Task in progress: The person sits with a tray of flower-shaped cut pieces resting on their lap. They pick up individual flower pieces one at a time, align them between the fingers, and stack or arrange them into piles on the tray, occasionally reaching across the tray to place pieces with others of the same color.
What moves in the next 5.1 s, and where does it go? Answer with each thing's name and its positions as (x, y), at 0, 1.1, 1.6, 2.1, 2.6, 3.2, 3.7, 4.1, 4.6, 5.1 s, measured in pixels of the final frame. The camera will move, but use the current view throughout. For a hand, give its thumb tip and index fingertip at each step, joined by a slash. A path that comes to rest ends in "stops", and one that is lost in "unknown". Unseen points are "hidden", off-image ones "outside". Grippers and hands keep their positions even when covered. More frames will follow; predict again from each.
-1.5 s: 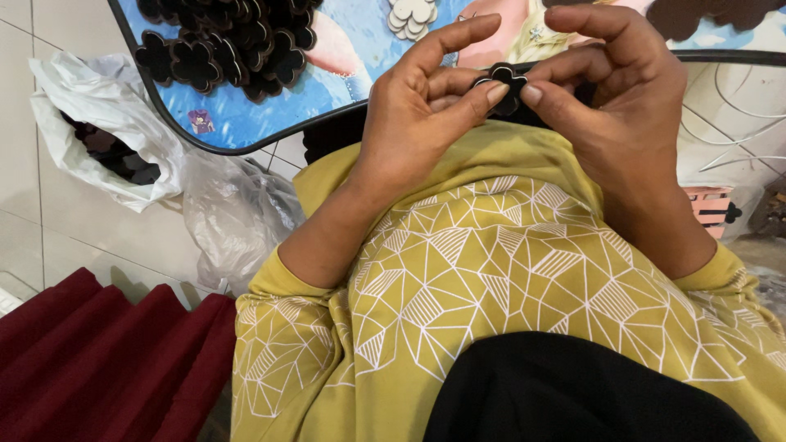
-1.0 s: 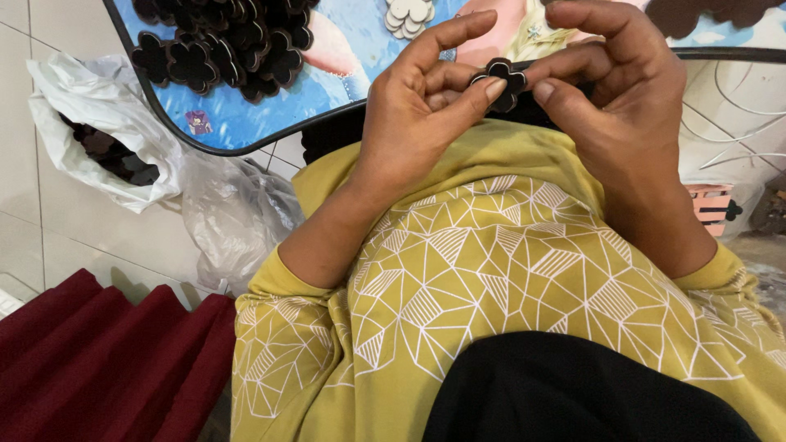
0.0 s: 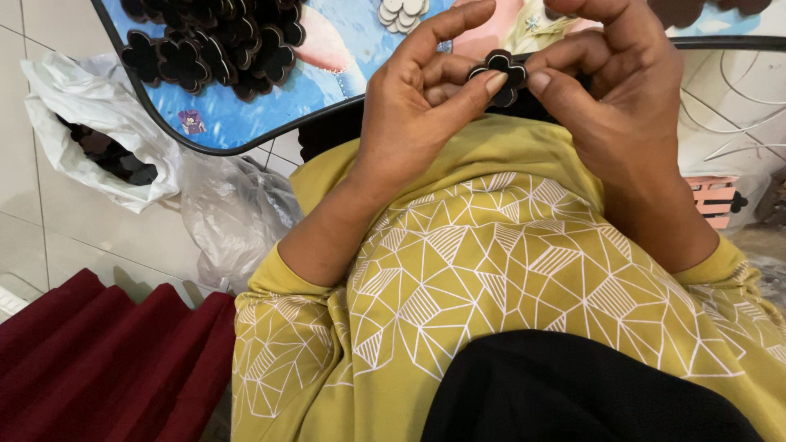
black flower piece with white edging: (499, 77) (508, 67) (520, 50) (517, 48) (530, 46) (529, 56) (458, 23) hidden hidden hidden
left hand: (493, 86)/(480, 15) (491, 77)/outside (505, 84)/outside (484, 61)/outside (505, 88)/outside (499, 79)/outside (436, 42)/outside outside outside outside
right hand: (534, 76)/(560, 15) (528, 80)/(555, 0) (537, 53)/outside (524, 72)/outside (539, 52)/outside (532, 74)/(578, 0) (531, 75)/outside outside outside outside

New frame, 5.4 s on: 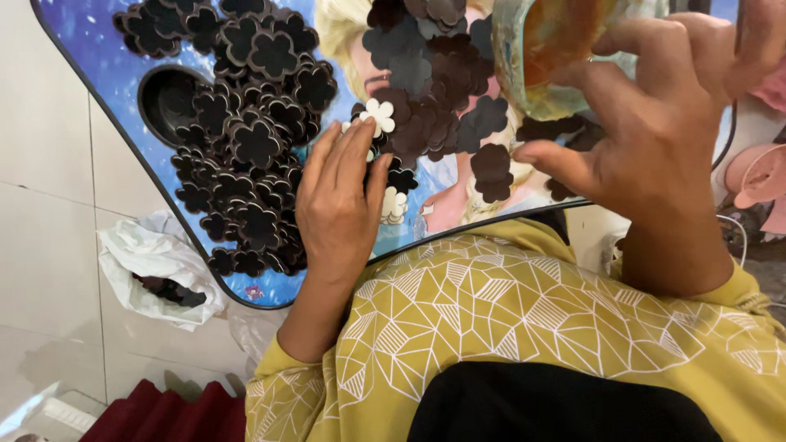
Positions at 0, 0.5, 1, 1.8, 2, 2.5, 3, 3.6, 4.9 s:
white flower cutout: (378, 117) (378, 117) (378, 117) (378, 117) (384, 100) (433, 132) (458, 151) (454, 154) (462, 161)
left hand: (384, 157)/(369, 122) (466, 184)/(468, 156) (440, 154)/(430, 142) (397, 128)/(372, 99) (389, 120)/(376, 101) (417, 146)/(411, 117) (434, 160)/(409, 91) (428, 165)/(402, 99) (440, 169)/(418, 105)
right hand: (519, 161)/(570, 84) (552, 214)/(593, 154) unknown

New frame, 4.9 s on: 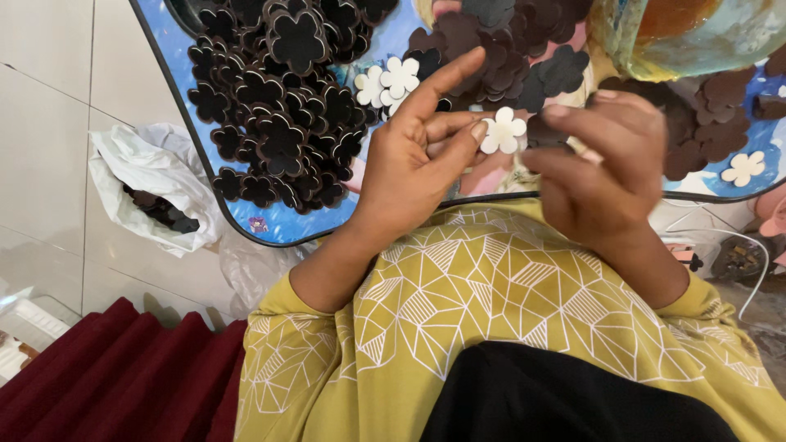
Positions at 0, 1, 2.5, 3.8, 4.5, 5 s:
white flower cutout: (502, 130) (527, 143) hidden hidden hidden hidden
black flower cutout: hidden hidden (522, 151) (508, 147) (506, 154) (509, 154)
left hand: (482, 131)/(474, 56) (455, 40)/(448, 10) (492, 148)/(506, 92) (495, 159)/(489, 88) (500, 157)/(493, 91) (498, 155)/(493, 93)
right hand: (548, 151)/(531, 150) (553, 139)/(581, 130) (551, 142)/(568, 98) (548, 143)/(568, 106) (531, 156)/(551, 121) (532, 150)/(553, 118)

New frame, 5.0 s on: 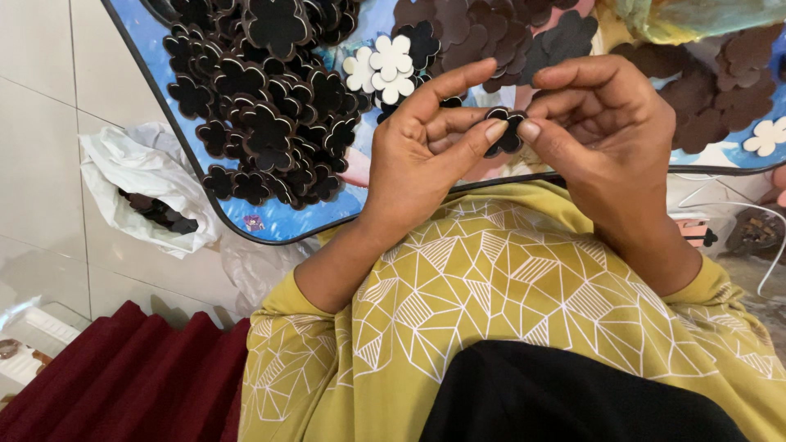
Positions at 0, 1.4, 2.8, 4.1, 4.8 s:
left hand: (492, 132)/(484, 65) (499, 147)/(487, 66) (468, 112)/(478, 65) (478, 142)/(470, 70) (244, 50)/(183, 26)
right hand: (529, 125)/(550, 88) (530, 121)/(548, 87) (532, 115)/(553, 81) (508, 167)/(561, 46) (530, 127)/(602, 9)

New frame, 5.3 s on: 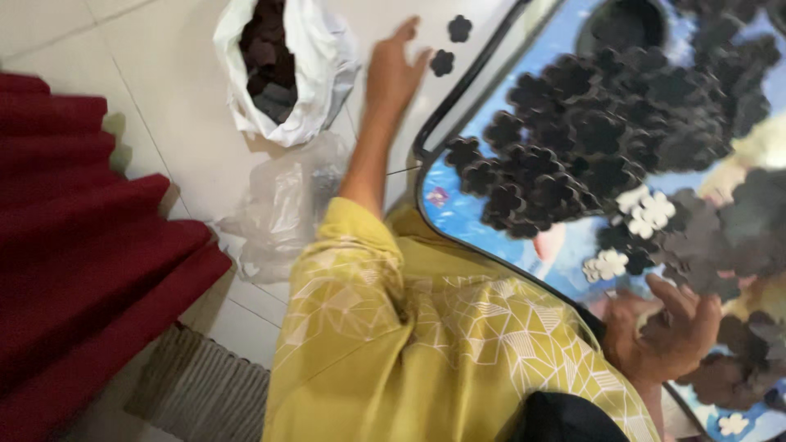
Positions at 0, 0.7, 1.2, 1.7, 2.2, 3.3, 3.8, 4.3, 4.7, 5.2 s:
dark layered flower piece: (442, 63) (441, 42) hidden hidden hidden hidden hidden hidden hidden hidden
dark layered flower piece: (459, 28) (454, 27) (451, 20) (448, 11) hidden hidden hidden hidden hidden hidden
left hand: (443, 35)/outside (470, 37)/outside unknown
right hand: (622, 304)/(718, 302) (639, 298)/(733, 295) (626, 303)/(724, 305) (610, 312)/(695, 320) (597, 310)/(685, 324) (701, 325)/(753, 314) (713, 317)/(750, 306) (713, 327)/(756, 321) (677, 339)/(716, 340) (666, 382)/(690, 360)

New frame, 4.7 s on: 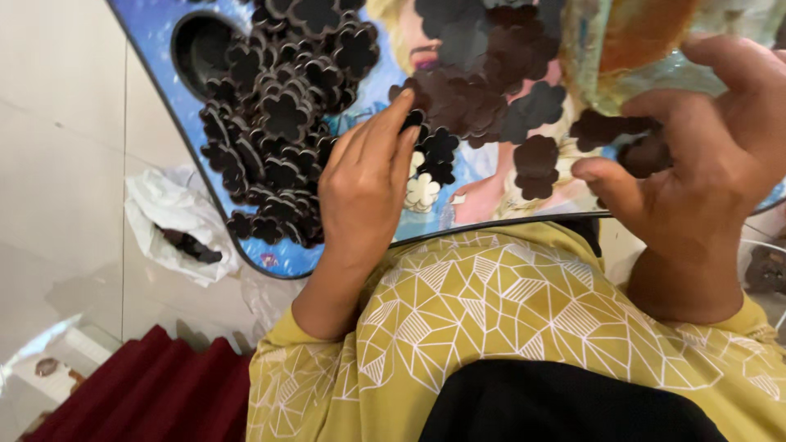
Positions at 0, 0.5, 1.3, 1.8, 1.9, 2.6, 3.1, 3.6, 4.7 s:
white flower cutout with black backing: hidden hidden (474, 153) (482, 161) (482, 158) (482, 167) (481, 165) (482, 177) (510, 161)
left hand: (413, 131)/(404, 96) (425, 123)/(418, 88) (459, 158)/(452, 120) (465, 168)/(456, 105) (466, 168)/(455, 102) (466, 169)/(456, 100) (464, 166)/(454, 98) (468, 169)/(464, 104) (436, 88)/(425, 63)
right hand: (573, 168)/(645, 111) (599, 223)/(640, 157) (522, 185)/(509, 172) (512, 175)/(486, 161) (509, 176)/(485, 163) (533, 179)/(508, 168) (516, 176)/(493, 166) (514, 172)/(519, 171) (533, 155)/(557, 136)

